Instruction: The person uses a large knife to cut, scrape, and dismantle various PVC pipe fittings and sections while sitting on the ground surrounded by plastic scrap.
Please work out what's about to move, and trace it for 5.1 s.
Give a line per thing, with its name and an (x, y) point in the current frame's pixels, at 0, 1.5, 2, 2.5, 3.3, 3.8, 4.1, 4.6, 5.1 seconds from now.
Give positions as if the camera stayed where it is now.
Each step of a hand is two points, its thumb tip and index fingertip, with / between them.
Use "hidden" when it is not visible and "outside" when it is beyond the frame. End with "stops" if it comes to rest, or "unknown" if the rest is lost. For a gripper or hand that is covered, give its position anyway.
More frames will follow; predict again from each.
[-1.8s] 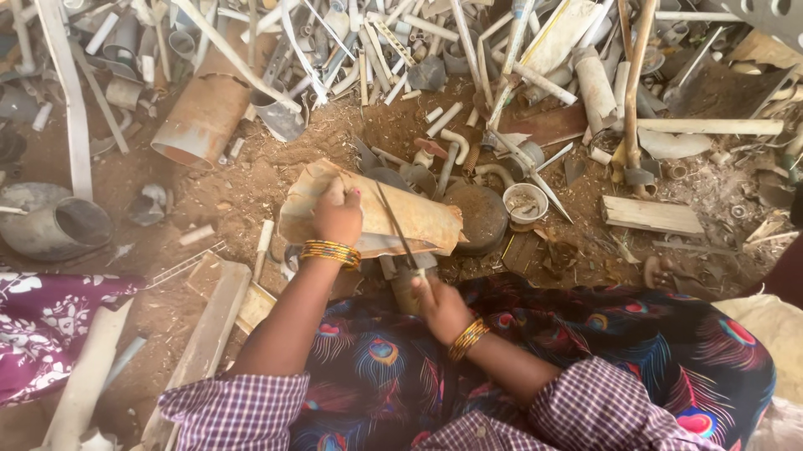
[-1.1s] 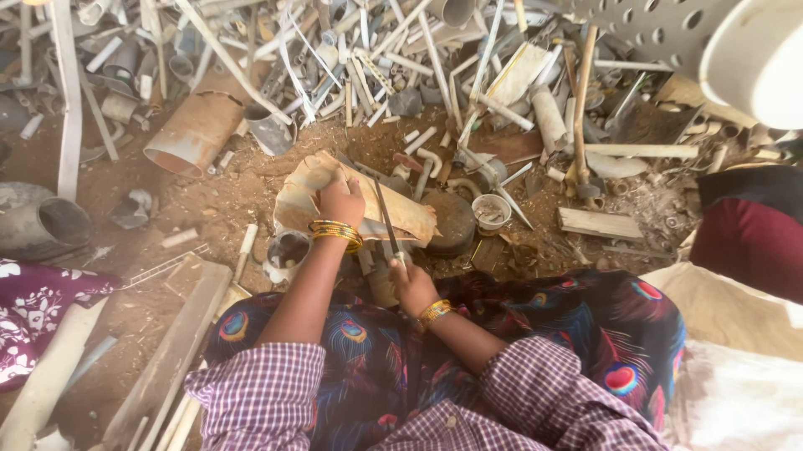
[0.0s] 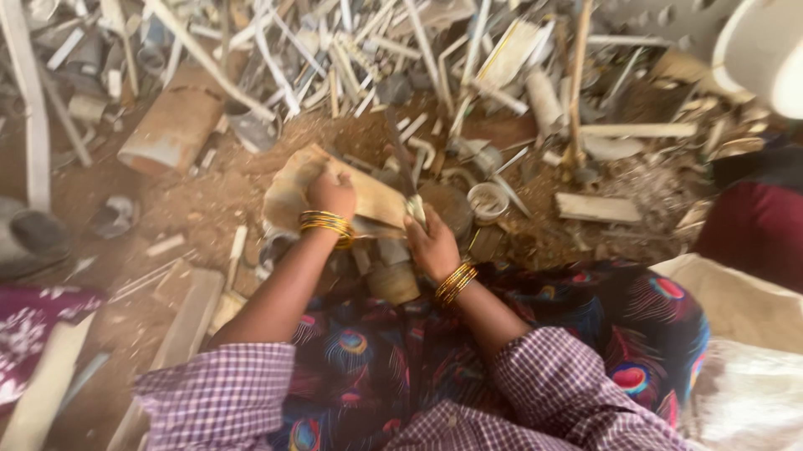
large knife: (406, 179) (381, 237) (390, 243) (407, 251) (407, 245) (426, 237) (409, 237) (369, 243) (387, 237)
left hand: (348, 174)/(338, 171) (343, 168)/(340, 170) (342, 166)/(340, 171) (324, 162)/(325, 167) (312, 161)/(310, 167) (317, 160)/(316, 167) (320, 164)/(320, 173) (329, 158)/(334, 175) (330, 153)/(340, 165)
right hand: (408, 226)/(410, 223) (390, 273)/(390, 270) (392, 274)/(389, 274) (397, 293)/(406, 286) (414, 273)/(417, 269) (417, 281)/(417, 281) (405, 269)/(407, 275) (387, 268)/(387, 282) (400, 266)/(392, 284)

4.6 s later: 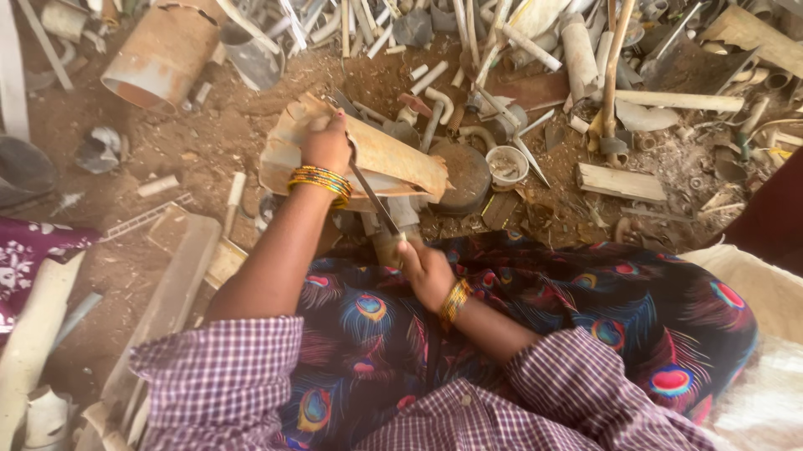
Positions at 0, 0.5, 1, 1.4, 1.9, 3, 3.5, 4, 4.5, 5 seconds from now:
split tan PVC pipe section: (355, 154) (357, 152) (358, 153) (354, 155) (358, 162) (350, 163) (347, 163) (387, 144) (391, 147) (383, 133)
large knife: (383, 214) (402, 207) (407, 208) (404, 214) (406, 199) (421, 194) (408, 185) (455, 158) (460, 152) (402, 199)
left hand: (340, 108)/(345, 129) (342, 102)/(352, 117) (343, 114)/(347, 135) (337, 112)/(343, 131) (343, 132)/(344, 146) (357, 136)/(358, 142) (411, 157)/(419, 163) (355, 151)/(330, 107) (338, 146)/(341, 109) (329, 139)/(327, 123)
right hand: (402, 245)/(399, 258) (415, 242)/(403, 258) (418, 242)/(409, 261) (420, 244)/(409, 265) (420, 226)/(413, 247) (405, 220)/(418, 214) (399, 217)/(406, 210) (436, 197)/(441, 199) (440, 193)/(449, 192) (414, 233)/(420, 212)

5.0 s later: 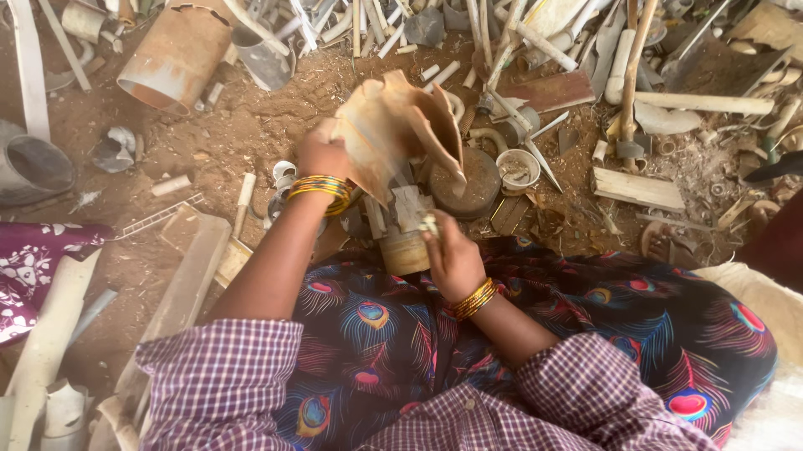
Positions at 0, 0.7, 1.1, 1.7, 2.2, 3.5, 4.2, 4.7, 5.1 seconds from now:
large knife: (415, 200) (387, 229) (392, 220) (389, 216) (385, 210) (390, 204) (390, 198) (410, 203) (404, 216)
left hand: (341, 140)/(339, 123) (340, 145)/(336, 128) (339, 145)/(328, 127) (335, 139)/(333, 132) (340, 142)/(334, 133) (343, 158)/(348, 150) stops
right hand: (428, 234)/(434, 213) (409, 259)/(410, 247) (411, 266)/(415, 259) (406, 260)/(412, 259) (402, 245)/(407, 224) (416, 240)/(417, 235) stops

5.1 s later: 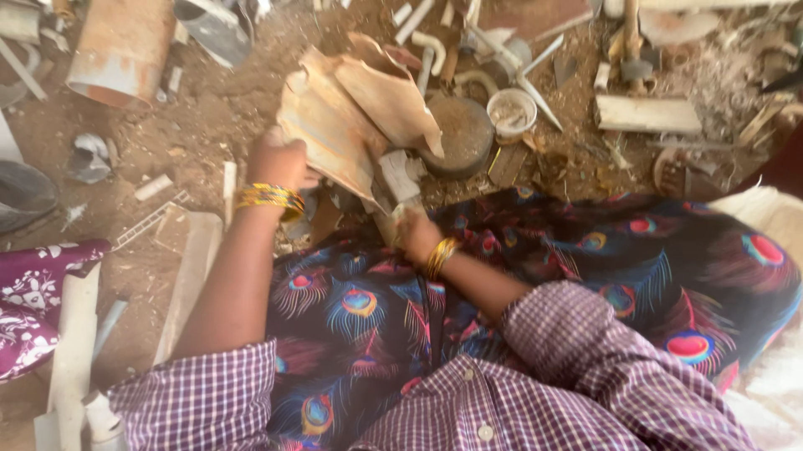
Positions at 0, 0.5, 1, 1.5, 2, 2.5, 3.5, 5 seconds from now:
split tan PVC pipe section: (355, 115) (359, 120) (355, 120) (361, 126) (364, 113) (377, 118) (387, 114) (395, 116)
large knife: (384, 194) (376, 187) (391, 187) (394, 193) (389, 207) (394, 190) (395, 188) (404, 179)
left hand: (299, 142)/(304, 134) (312, 147)/(311, 139) (311, 146)/(312, 144) (313, 150)/(313, 151) (316, 148)/(315, 146) (331, 150)/(316, 136) (346, 159)/(342, 162) (361, 156)/(349, 157)
right hand: (400, 220)/(402, 213) (401, 229)/(394, 209) (401, 215)/(397, 217) (399, 221)/(396, 229) (397, 231)/(393, 239) (403, 222)/(397, 229) (402, 220)/(401, 217) (409, 213)/(405, 208)

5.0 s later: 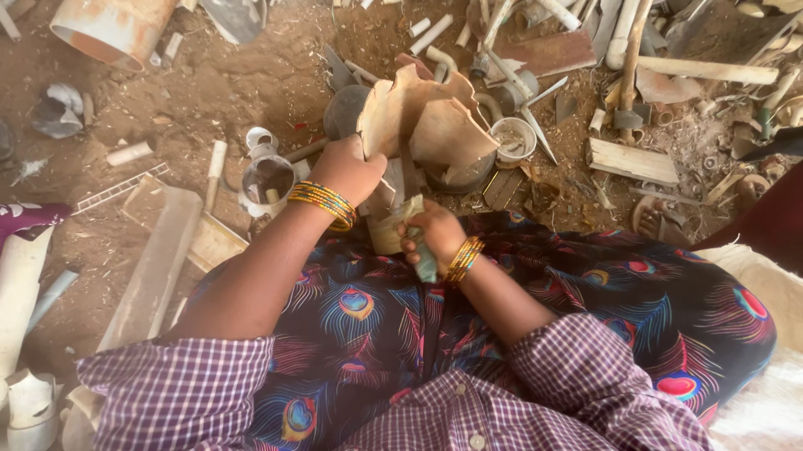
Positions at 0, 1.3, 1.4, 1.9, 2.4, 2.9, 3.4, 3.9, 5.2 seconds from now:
split tan PVC pipe section: (417, 123) (359, 131) (366, 125) (418, 111) (417, 127) (398, 139) (389, 93) (396, 88) (398, 90)
large knife: (412, 185) (403, 211) (404, 213) (420, 222) (416, 220) (429, 222) (431, 201) (444, 188) (450, 178)
left hand: (378, 155)/(361, 154) (281, 100)/(296, 123) (288, 77)/(301, 103) (423, 134)/(372, 100) (413, 124)/(393, 120) (370, 170)/(349, 154) (368, 157)/(338, 129) (375, 154)/(347, 133) (388, 161)/(350, 131)
right hand: (411, 219)/(407, 214) (433, 247)/(429, 222) (429, 250)/(427, 234) (413, 253)/(423, 232) (406, 254)/(418, 229) (408, 272)/(408, 247) (450, 222)/(453, 215) (457, 212)/(461, 193) (449, 218)/(457, 194)

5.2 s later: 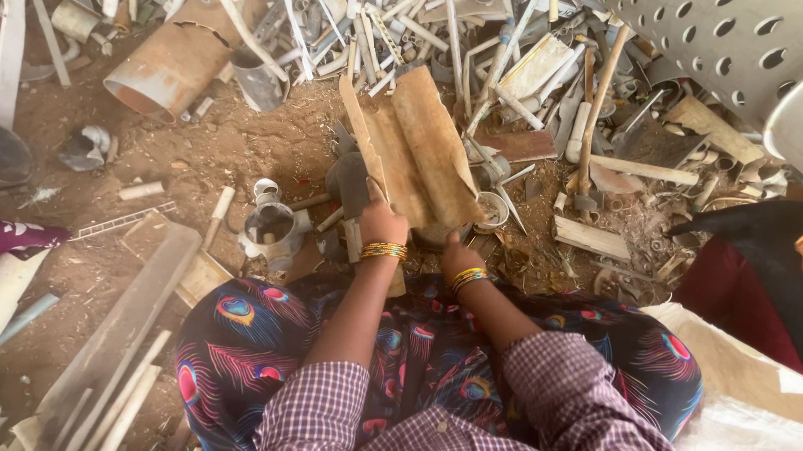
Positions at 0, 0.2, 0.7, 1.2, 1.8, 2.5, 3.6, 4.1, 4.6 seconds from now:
split tan PVC pipe section: (409, 150) (411, 146) (423, 150) (429, 149) (431, 150) (421, 138) (438, 146) (407, 127) (380, 89)
large knife: (444, 228) (426, 227) (412, 223) (410, 208) (409, 212) (448, 209) (434, 220) (425, 228) (437, 203)
left hand: (394, 206)/(365, 178) (395, 203)/(367, 173) (398, 206)/(373, 174) (401, 208)/(380, 177) (404, 209)/(383, 177) (394, 186)/(377, 163) (402, 194)/(388, 176) (383, 182)/(362, 164) (362, 183)/(337, 148)
right hand: (442, 263)/(450, 242) (438, 258)/(439, 252) (435, 250)/(437, 239) (436, 246)/(439, 233) (430, 248)/(433, 238) (437, 251)/(440, 230) (426, 242)/(432, 238) (442, 257)/(443, 245) (440, 233)/(446, 228)

